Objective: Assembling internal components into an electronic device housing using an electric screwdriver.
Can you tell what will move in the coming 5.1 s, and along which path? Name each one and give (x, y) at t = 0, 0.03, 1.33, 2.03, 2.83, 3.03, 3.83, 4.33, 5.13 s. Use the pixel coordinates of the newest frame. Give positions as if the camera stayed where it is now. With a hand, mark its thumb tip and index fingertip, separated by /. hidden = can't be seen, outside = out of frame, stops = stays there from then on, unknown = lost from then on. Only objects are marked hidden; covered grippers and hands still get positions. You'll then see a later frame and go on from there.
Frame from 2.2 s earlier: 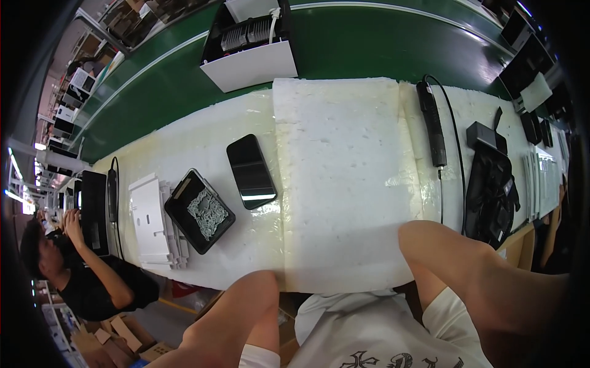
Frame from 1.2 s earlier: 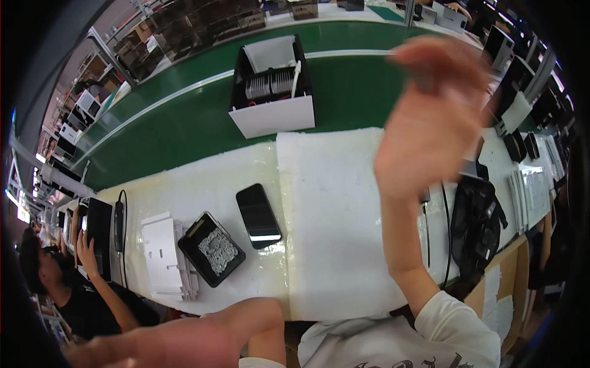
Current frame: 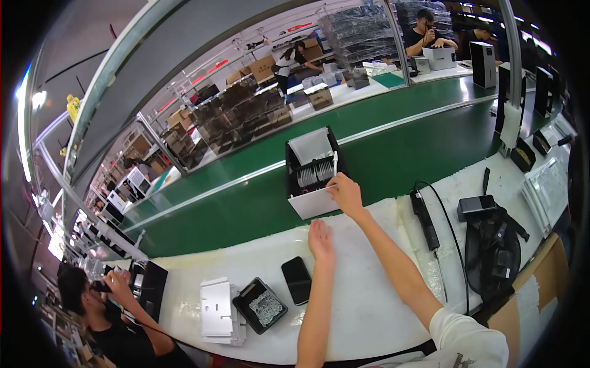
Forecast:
black and white device housing: (314, 175) (316, 175) (378, 260) (367, 260) stops
bundled white power cord: (336, 162) (336, 162) (375, 238) (400, 259) (468, 263) (468, 276) (457, 261) (452, 256) (442, 264)
left hand: (311, 227)/(314, 220) (311, 227)/(314, 220) (321, 204)/(321, 192) (386, 256)/(377, 255) (406, 307)/(409, 299) (407, 307)/(404, 305) (419, 310)/(411, 315) (432, 294)/(429, 305) (426, 308)/(410, 317)
right hand: (326, 187)/(329, 185) (328, 187)/(330, 185) (412, 262)/(412, 258) (401, 263)/(396, 249) (446, 285)/(433, 278) (441, 293)/(430, 290) (435, 291)/(427, 291) (447, 283)/(444, 286) (426, 303)/(439, 311)

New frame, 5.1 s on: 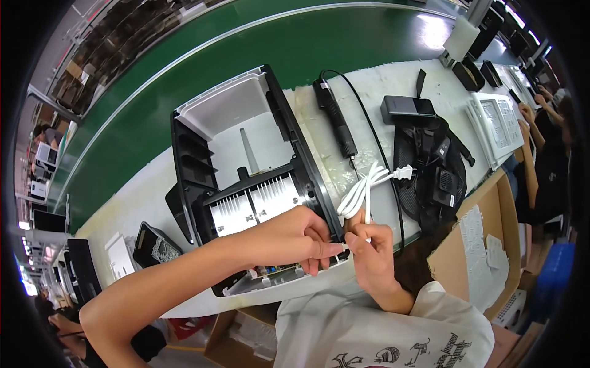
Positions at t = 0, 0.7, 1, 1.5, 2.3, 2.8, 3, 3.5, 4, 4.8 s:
black and white device housing: (253, 179) (253, 179) (253, 179) (253, 179) (253, 179) (253, 179) (253, 179) (253, 179) (260, 190) (261, 186)
bundled white power cord: (363, 190) (355, 191) (357, 192) (363, 194) (373, 171) (379, 166) (377, 164) (372, 177) (360, 203) (360, 203)
white plastic divider panel: (120, 258) (120, 258) (120, 258) (120, 258) (120, 258) (117, 265) (99, 277) (105, 186) (223, 110) (198, 159)
left hand: (344, 251)/(324, 262) (334, 254)/(329, 261) (335, 253)/(328, 260) (343, 251)/(326, 262) (130, 280)/(111, 272) (126, 278)/(111, 262) (98, 289)/(90, 281) (112, 242)/(104, 219) (203, 182)/(190, 156) (206, 182)/(190, 158)
right hand: (345, 240)/(365, 251) (339, 243)/(361, 252) (339, 243)/(362, 251) (347, 241)/(364, 246) (379, 227)/(369, 205) (385, 214)/(376, 192) (383, 204)/(374, 187) (289, 234)/(284, 135) (293, 92)/(272, 68) (295, 110)/(237, 111)

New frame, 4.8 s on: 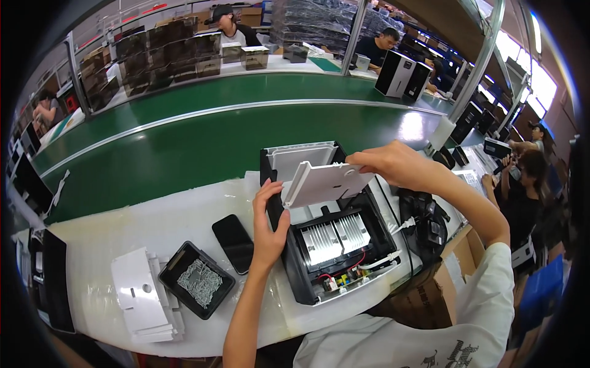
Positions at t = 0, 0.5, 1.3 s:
white plastic divider panel: (327, 184) (316, 209) (326, 210)
left hand: (286, 213)/(281, 190) (289, 212)/(287, 192) (296, 245)/(290, 259)
right hand: (380, 170)/(352, 162) (345, 202)/(330, 199) (368, 142)/(380, 123)

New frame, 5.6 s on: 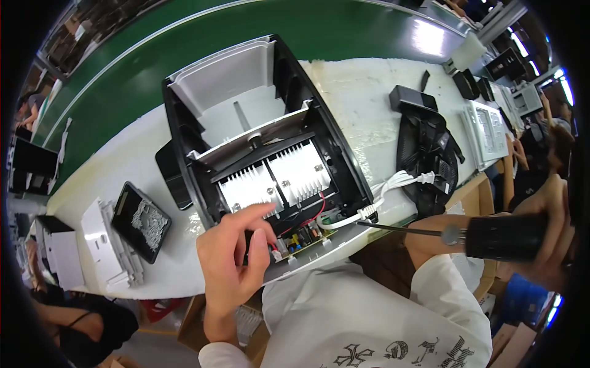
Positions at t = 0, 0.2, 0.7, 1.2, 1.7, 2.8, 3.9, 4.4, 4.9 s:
black electric screwdriver: hidden (475, 255) (464, 264) (461, 272) (461, 269) (455, 244) (475, 304) (449, 312) (409, 319)
small silver screws: hidden hidden hidden hidden hidden hidden (220, 286) (236, 283) (249, 250)
left hand: (259, 229)/(266, 206) (260, 233)/(272, 218) (260, 235)/(269, 226) (257, 233)/(266, 227) (251, 236)/(262, 228) (152, 224)/(149, 222) (213, 286)/(227, 279) (233, 283)/(239, 275) (259, 247)/(259, 242)

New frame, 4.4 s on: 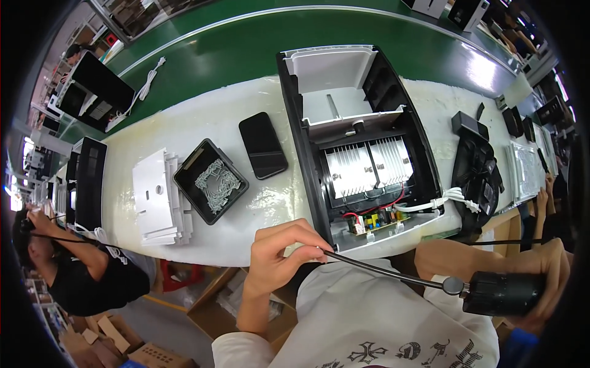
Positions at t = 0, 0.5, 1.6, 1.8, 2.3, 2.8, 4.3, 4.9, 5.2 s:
black and white device housing: (360, 145) (362, 143) (343, 139) (345, 140) (360, 143) (380, 136) (365, 129) (365, 120) (367, 119)
black electric screwdriver: (493, 296) (471, 290) (413, 276) (408, 276) (486, 238) (524, 252) (493, 42) (466, 46) (463, 46)
small silver screws: (320, 250) (335, 222) hidden hidden hidden (368, 235) hidden hidden hidden
left hand: (321, 247)/(320, 245) (347, 220)/(346, 216) (362, 208)/(358, 207) (359, 205)/(357, 203) (357, 201)/(358, 202) (379, 235)/(373, 227) (368, 241)/(373, 220) (376, 239)/(374, 227) (381, 238)/(377, 226)

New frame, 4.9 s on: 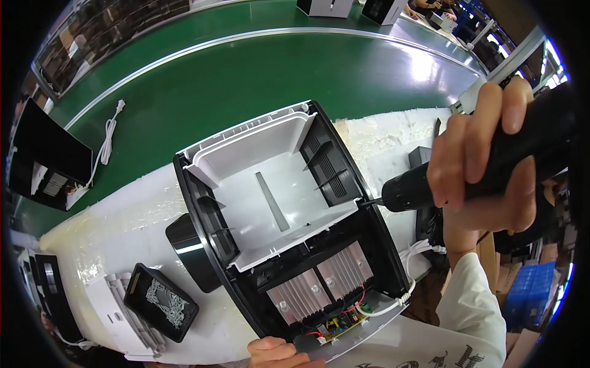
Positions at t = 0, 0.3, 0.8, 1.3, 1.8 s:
black and white device housing: (293, 235) (296, 234) (312, 234) (318, 247) (316, 250)
black electric screwdriver: (479, 161) (471, 153) (484, 108) (450, 113) (560, 269)
left hand: outside/(321, 356) outside/(324, 355) (306, 360)/(316, 349) (297, 328)/(239, 284) (284, 337)/(237, 279)
right hand: (523, 183)/(499, 119) (492, 178)/(469, 123) (451, 143)/(433, 117) (440, 137)/(431, 106) unknown

